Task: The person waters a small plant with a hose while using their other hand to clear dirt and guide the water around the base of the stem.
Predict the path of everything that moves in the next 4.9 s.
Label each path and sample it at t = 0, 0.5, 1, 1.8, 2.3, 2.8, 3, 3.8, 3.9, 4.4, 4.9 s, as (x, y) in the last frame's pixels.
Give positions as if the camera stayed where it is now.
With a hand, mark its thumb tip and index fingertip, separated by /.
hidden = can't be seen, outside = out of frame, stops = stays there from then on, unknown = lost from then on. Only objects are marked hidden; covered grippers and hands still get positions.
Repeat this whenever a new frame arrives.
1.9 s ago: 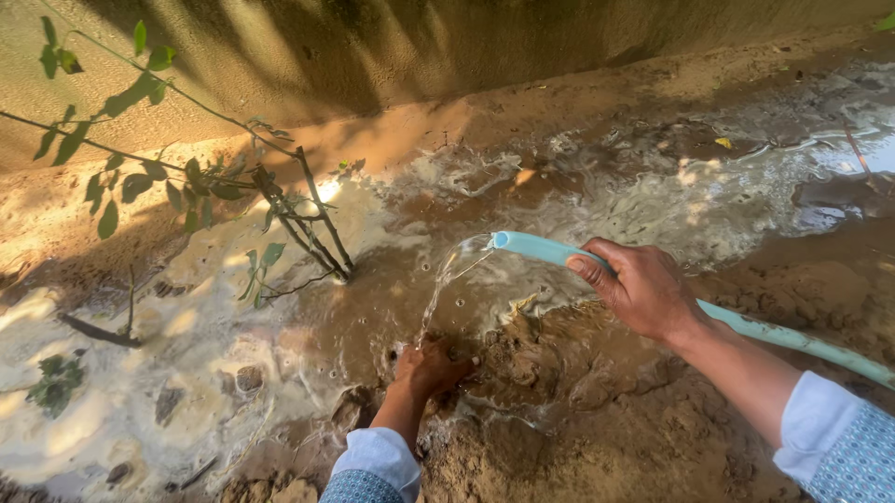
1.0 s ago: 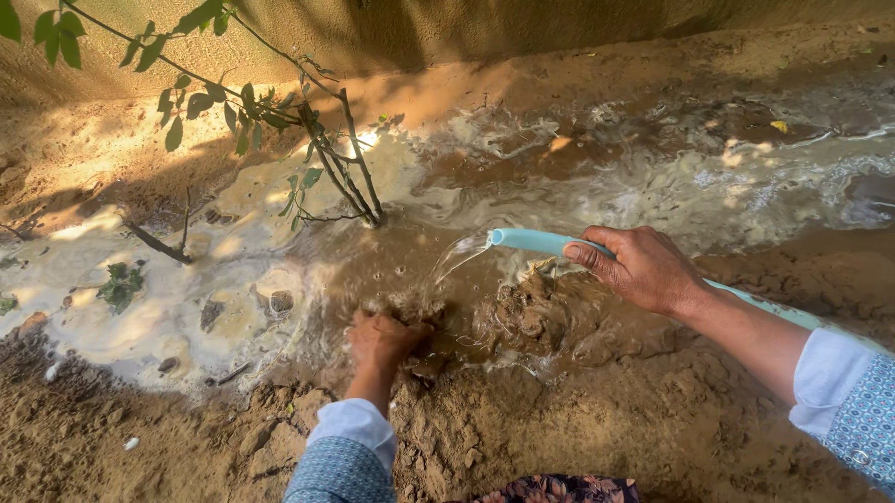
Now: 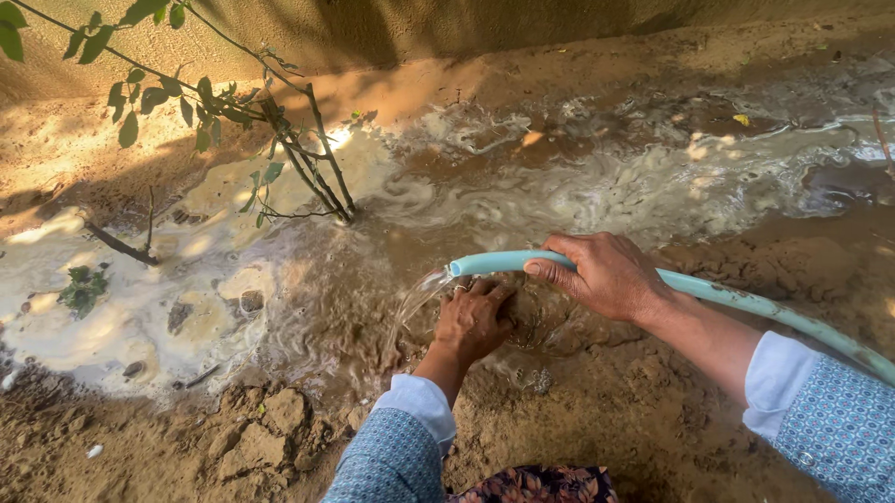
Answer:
light blue garden hose: (516, 261) (520, 247) (511, 233) (471, 276) (445, 306) (435, 300) (437, 302) (440, 292) (440, 296) (444, 305) (446, 302)
left hand: (512, 324)/(512, 286) (397, 340)/(376, 307) (380, 330)/(382, 300) (373, 311)/(381, 291) (374, 336)/(368, 322) (395, 320)/(395, 315) (412, 314)/(417, 309) (422, 315)/(412, 297) (425, 322)/(413, 302) (396, 338)/(371, 302) (386, 337)/(342, 303)
right hand: (533, 271)/(553, 267) (538, 259)/(550, 250) (529, 243)/(538, 246) (481, 280)/(478, 274) (449, 315)/(453, 298) (440, 313)/(451, 302) (440, 313)/(454, 305) (440, 301)/(449, 294) (442, 305)/(451, 299) (447, 317)/(455, 310) (449, 310)/(459, 304)

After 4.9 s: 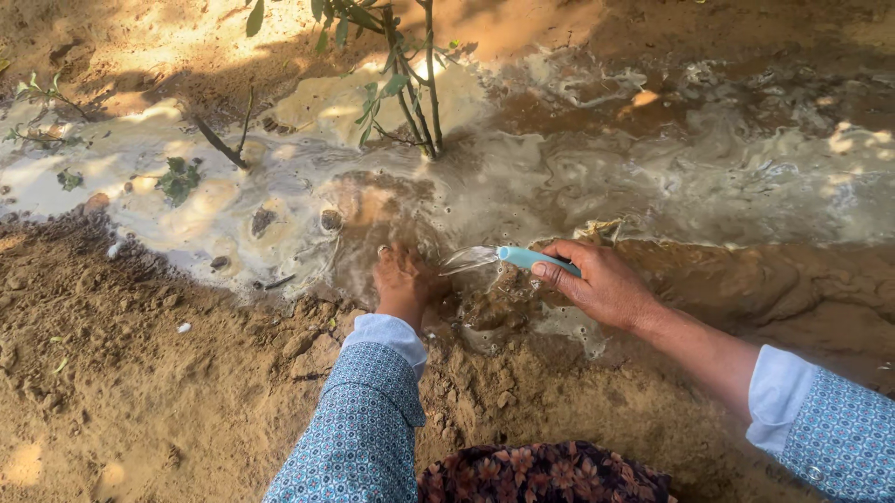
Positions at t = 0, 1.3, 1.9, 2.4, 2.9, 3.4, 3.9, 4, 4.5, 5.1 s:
light blue garden hose: (531, 260) (542, 249) (563, 228) (559, 229) (571, 216) (569, 220) (563, 225) (562, 227) (548, 238) (538, 247)
left hand: (447, 284)/(410, 241) (525, 269)/(509, 258) (558, 274)/(544, 268) (491, 224)/(496, 218) (494, 227)/(480, 224) (497, 220)/(492, 214) (487, 238)/(475, 231) (460, 255)/(448, 232) (403, 291)/(341, 239) (378, 269)/(336, 227)
right hand: (536, 268)/(541, 265) (544, 263)/(551, 252) (566, 243)/(576, 226) (563, 247)/(571, 231) (571, 234)/(585, 215) (571, 237)/(582, 223) (564, 242)/(577, 230) (563, 243)/(576, 233) (550, 254)/(562, 246) (540, 260)/(548, 256)

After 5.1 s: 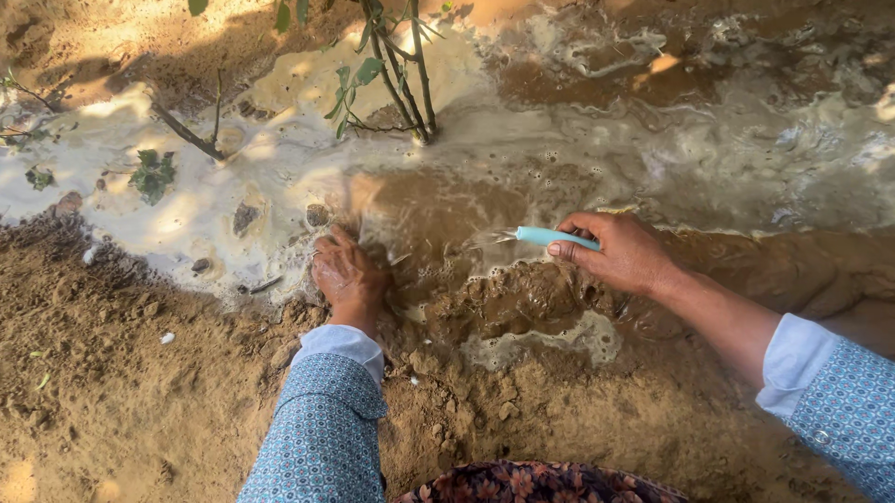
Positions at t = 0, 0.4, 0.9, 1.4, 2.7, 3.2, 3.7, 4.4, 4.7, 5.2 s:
light blue garden hose: (550, 238) (548, 241) (547, 251) (554, 251) (571, 221) (574, 233) (585, 237) (590, 230) (583, 219) (583, 213)
left hand: (376, 268)/(327, 225) (355, 244)/(336, 236) (398, 269)/(389, 263) (454, 250)/(447, 225) (405, 234)/(405, 232) (434, 274)/(433, 265) (464, 285)/(460, 277) (513, 254)/(511, 245) (467, 260)/(459, 241) (462, 241)/(424, 181)
right hand: (552, 252)/(561, 245) (553, 256)/(560, 247) (553, 265)/(556, 247) (557, 268)/(562, 255) (575, 235)/(572, 228) (580, 254)/(578, 238) (590, 259)/(585, 238) (595, 252)/(592, 228) (585, 237)/(584, 221) (586, 222)/(586, 211)

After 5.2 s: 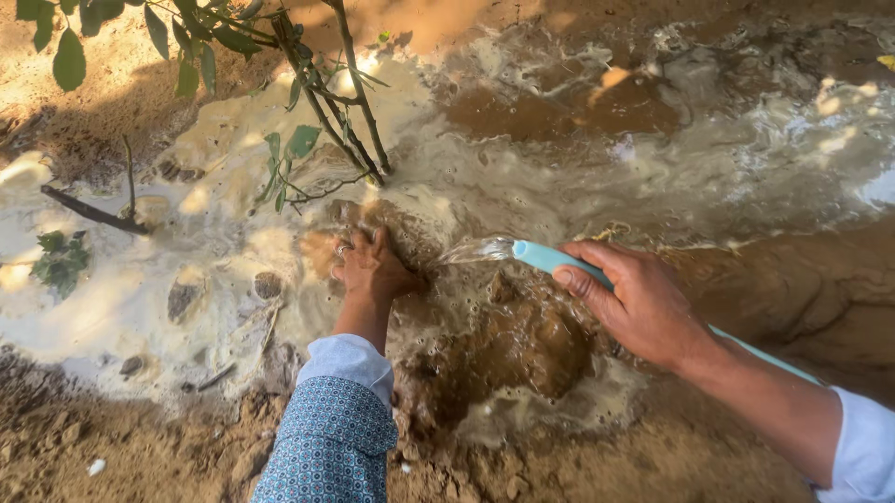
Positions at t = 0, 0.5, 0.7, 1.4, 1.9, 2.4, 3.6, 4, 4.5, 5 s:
light blue garden hose: (555, 261) (554, 256) (554, 257) (568, 280) (584, 279) (580, 285) (560, 301) (542, 312) (553, 293) (537, 300)
left hand: (428, 286)/(380, 225) (394, 241)/(396, 239) (426, 272)/(400, 266) (471, 307)/(466, 301) (554, 316)/(555, 277) (581, 339)/(518, 293) (470, 335)/(456, 345) (432, 311)/(434, 295) (328, 280)/(314, 242) (343, 281)/(309, 227)
right hand: (560, 274)/(557, 255) (560, 269)/(558, 256) (561, 269)/(558, 252) (578, 308)/(571, 274) (593, 307)/(588, 266) (583, 310)/(581, 272) (568, 327)/(563, 291) (545, 335)/(541, 303) (558, 312)/(556, 277) (551, 320)/(535, 290)

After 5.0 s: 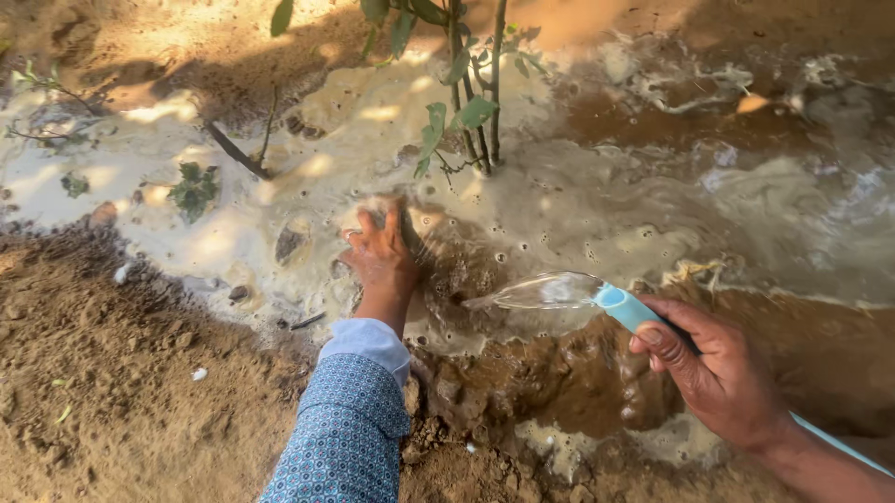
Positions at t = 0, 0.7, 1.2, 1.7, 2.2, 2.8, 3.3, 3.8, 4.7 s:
light blue garden hose: (635, 314) (638, 297) (645, 336) (625, 379) (631, 361) (705, 295) (750, 263) (726, 258) (707, 246)
left hand: (418, 259)/(395, 201) (404, 251)/(401, 246) (426, 284)/(426, 287) (479, 394)/(480, 341) (494, 436)/(500, 367) (542, 279)/(535, 270) (574, 255)/(565, 231) (586, 197)/(583, 200) (576, 250)/(557, 241)
right hand: (651, 338)/(631, 304) (653, 318)/(629, 293) (662, 365)/(632, 315) (636, 408)/(606, 357) (638, 392)/(620, 346) (707, 336)/(698, 286) (755, 294)/(747, 251) (727, 284)/(725, 236) (708, 270)/(707, 225)

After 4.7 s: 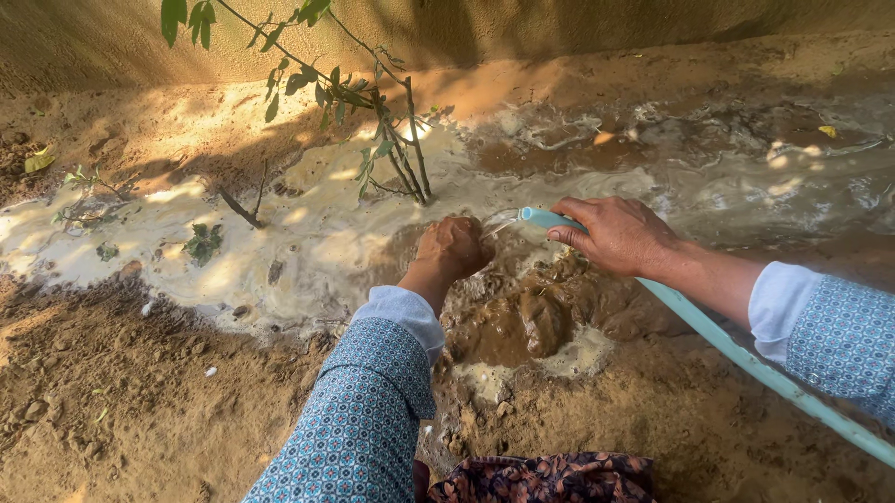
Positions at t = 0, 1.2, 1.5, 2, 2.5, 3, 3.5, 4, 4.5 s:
left hand: (486, 246)/(475, 243) (474, 230)/(485, 228) (483, 236)/(484, 239) (483, 244)/(480, 258) (491, 240)/(492, 244) stops
right hand: (550, 233)/(555, 210) (566, 233)/(570, 208) (565, 239)/(567, 215) (566, 237)/(573, 217) (565, 241)/(575, 225) (561, 242)/(572, 225) (564, 239)/(575, 219) stops

